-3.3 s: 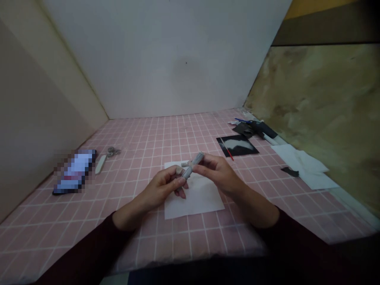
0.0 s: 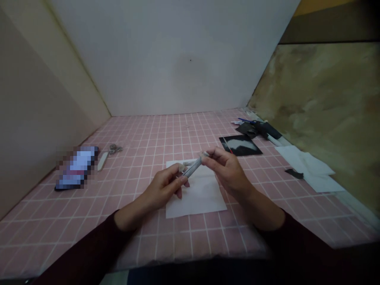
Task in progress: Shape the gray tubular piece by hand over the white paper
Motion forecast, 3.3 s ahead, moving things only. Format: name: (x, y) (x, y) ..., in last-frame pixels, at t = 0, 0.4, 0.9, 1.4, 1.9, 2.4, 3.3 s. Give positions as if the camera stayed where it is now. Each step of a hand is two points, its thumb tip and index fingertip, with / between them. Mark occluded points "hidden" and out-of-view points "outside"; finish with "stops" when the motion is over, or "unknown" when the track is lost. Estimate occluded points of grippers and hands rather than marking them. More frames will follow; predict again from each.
right hand: (200, 161)/(201, 160) (199, 162)/(199, 162) (199, 163)/(199, 162) (204, 157)/(203, 155) (198, 163)/(199, 162) (202, 158)/(201, 157) (195, 167)/(195, 166)

